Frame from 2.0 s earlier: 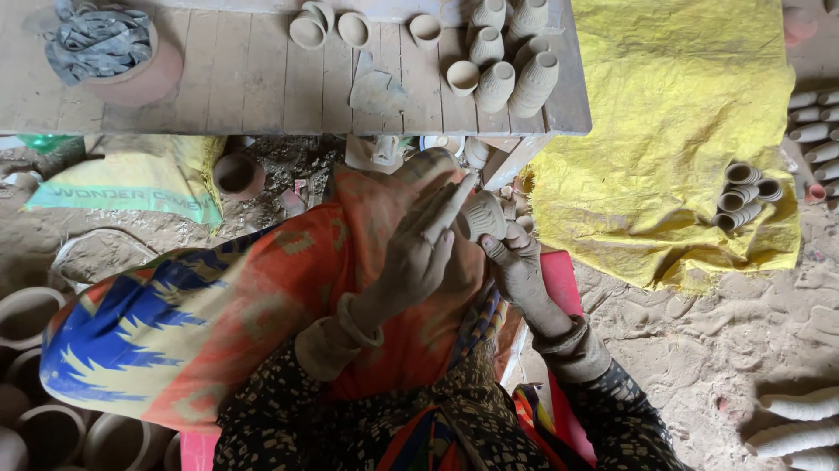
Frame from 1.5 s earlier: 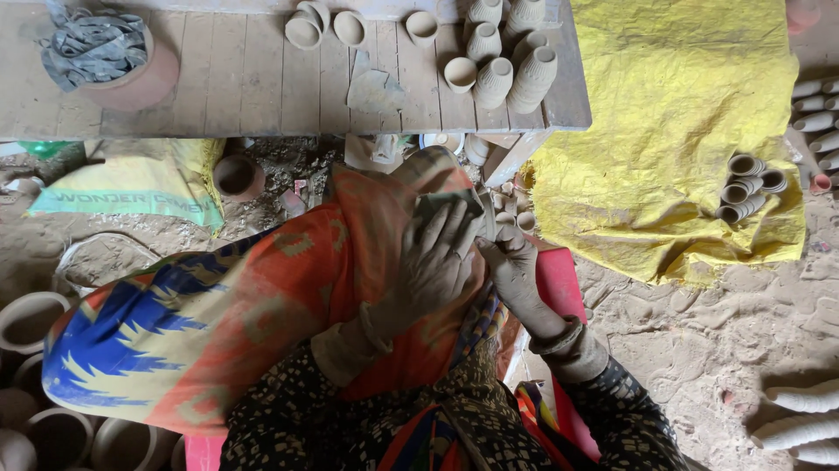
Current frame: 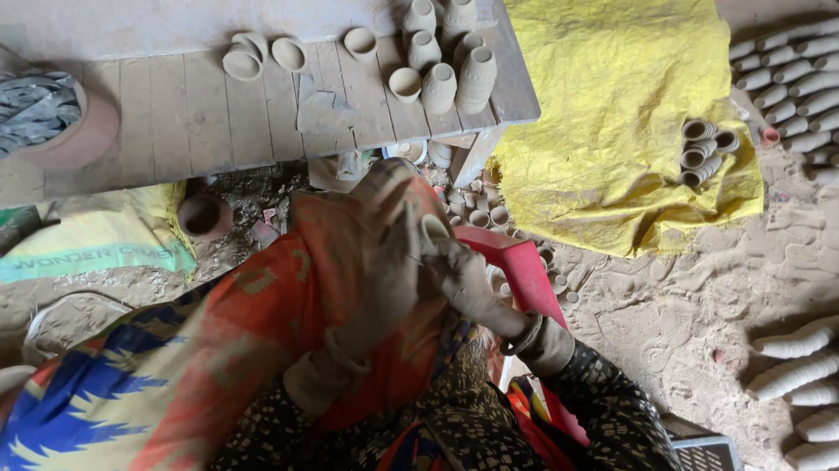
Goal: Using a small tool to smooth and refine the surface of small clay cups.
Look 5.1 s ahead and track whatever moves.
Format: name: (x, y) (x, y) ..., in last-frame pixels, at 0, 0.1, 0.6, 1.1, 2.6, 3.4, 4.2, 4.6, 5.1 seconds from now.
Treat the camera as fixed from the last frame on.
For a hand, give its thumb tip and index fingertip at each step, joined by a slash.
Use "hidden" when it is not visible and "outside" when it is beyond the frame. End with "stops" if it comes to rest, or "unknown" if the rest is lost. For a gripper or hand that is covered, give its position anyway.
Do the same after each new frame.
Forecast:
small ribbed clay cup: (434, 235) (437, 236) (434, 240) (425, 247) (464, 263) (437, 279) (452, 267) (455, 269) (458, 271)
folded grey sandpaper piece: (408, 225) (415, 229) (405, 222) (399, 223) (430, 243) (407, 227) hidden hidden (340, 221)
left hand: (398, 244)/(399, 198) (401, 244)/(400, 198) (410, 253)/(412, 208) (415, 248)/(415, 211) (488, 300)/(458, 241) (427, 234)/(402, 196) (464, 253)/(437, 214) (410, 232)/(381, 193) (356, 227)/(342, 203)
right hand: (429, 261)/(425, 252) (432, 257)/(433, 250) (430, 258)/(432, 253) (431, 263)/(433, 258) (468, 238)/(453, 249) (448, 254)/(435, 264) (437, 262)/(438, 265) (453, 244)/(450, 269) (483, 217)/(471, 245)

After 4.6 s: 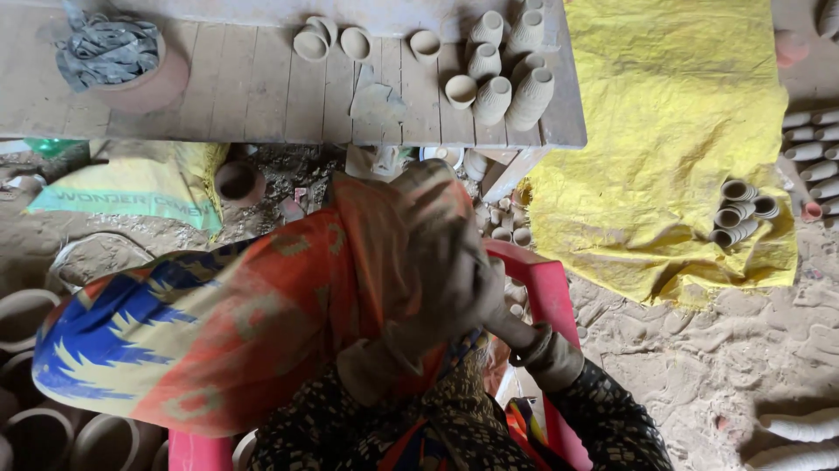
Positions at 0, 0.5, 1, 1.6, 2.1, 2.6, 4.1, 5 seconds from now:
small ribbed clay cup: (483, 275) (487, 277) (486, 266) (527, 209) (486, 257) (487, 231) (483, 236) (472, 243)
folded grey sandpaper piece: hidden (384, 206) (464, 223) (383, 188) (389, 210) (448, 231) (438, 212) (427, 217)
left hand: (453, 229)/(434, 186) (399, 215)/(389, 190) (487, 222)/(473, 181) (431, 214)/(434, 188) (386, 210)/(409, 189) (441, 245)/(450, 207) (466, 259)/(477, 222) (446, 254)/(459, 217)
right hand: (481, 252)/(473, 276) (522, 230)/(505, 254) (502, 241)/(489, 257) (501, 239)/(508, 241) (516, 252)/(509, 237) (517, 248)/(512, 238) (485, 261)/(484, 243) (482, 264)/(478, 254)

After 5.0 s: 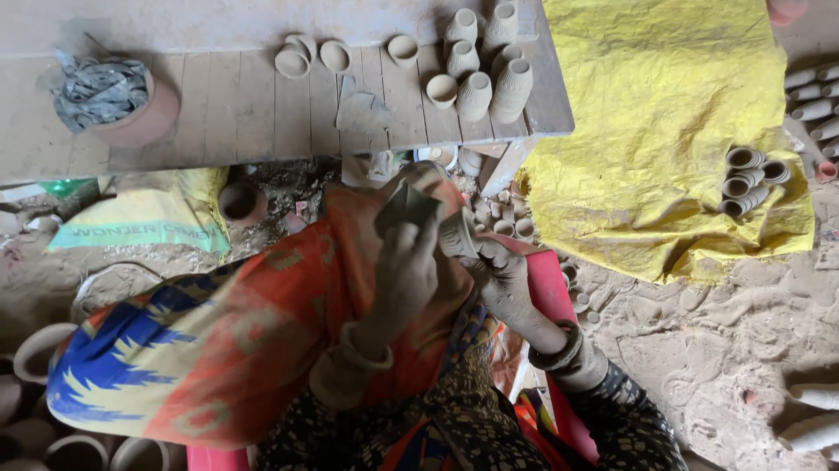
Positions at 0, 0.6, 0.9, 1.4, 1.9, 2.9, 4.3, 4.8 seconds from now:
small ribbed clay cup: (458, 235) (464, 237) (465, 235) (449, 242) (452, 242) (489, 260) (487, 267) (484, 255)
folded grey sandpaper piece: (408, 213) (412, 232) (407, 234) (401, 220) (388, 208) (417, 244) (439, 259) (444, 253)
left hand: (429, 249)/(438, 211) (442, 266)/(446, 235) (443, 262)/(445, 229) (417, 248)/(424, 211) (400, 247)/(400, 213) (428, 273)/(430, 250) (476, 312)/(480, 277) (478, 301)/(489, 269)
right hand: (469, 256)/(465, 246) (469, 258)/(463, 246) (468, 259)/(463, 248) (461, 266)/(456, 257) (461, 261)/(455, 253) (512, 232)/(497, 233) (502, 222)/(481, 257) (495, 228)/(480, 245)

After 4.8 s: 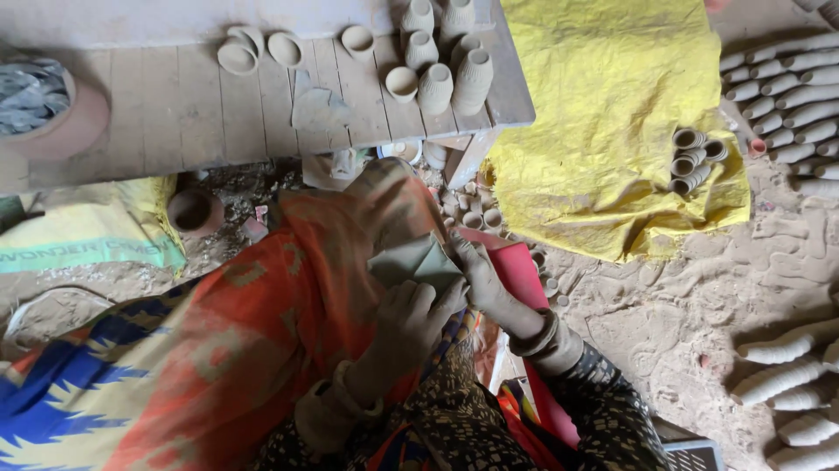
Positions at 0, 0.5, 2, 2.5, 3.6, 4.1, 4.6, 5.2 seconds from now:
small ribbed clay cup: (456, 259) (456, 260) (464, 256) (454, 262) (444, 253) (427, 262) (431, 248) (431, 246)
folded grey sandpaper piece: (417, 264) (418, 269) (383, 255) (416, 267) (402, 251) (363, 249) stops
left hand: (456, 309)/(464, 277) (451, 312)/(463, 281) (405, 292)/(414, 266) (436, 305)/(446, 280) (416, 278)/(414, 254) (391, 284)/(395, 258) (423, 285)/(412, 254) (424, 282)/(405, 240)
right hand: (465, 231)/(451, 250) (466, 222)/(449, 256) (490, 202)/(475, 220) (472, 212)/(450, 243) (484, 223)/(444, 234) (434, 285)/(430, 271) (433, 272)/(428, 255) (426, 270)/(427, 263)

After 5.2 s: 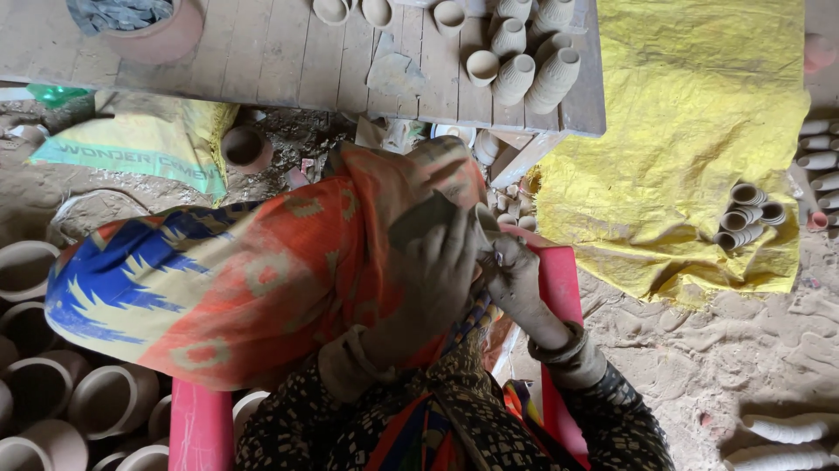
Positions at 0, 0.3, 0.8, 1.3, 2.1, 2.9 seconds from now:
small ribbed clay cup: (485, 229) (480, 232) (476, 249) (478, 263) (502, 265) (518, 241)
folded grey sandpaper piece: (426, 220) (429, 214) (419, 227) (417, 208) (464, 219) (468, 260)
left hand: (473, 260)/(467, 215) (474, 266)/(464, 212) (457, 252)/(458, 217) (413, 242)/(434, 204) (489, 274)/(502, 241) (447, 285)/(472, 248)
right hand: (474, 251)/(477, 244) (474, 255)/(473, 239) (471, 259)/(467, 247) (500, 247)/(486, 239) (548, 229)/(497, 225) (560, 201)/(525, 217)

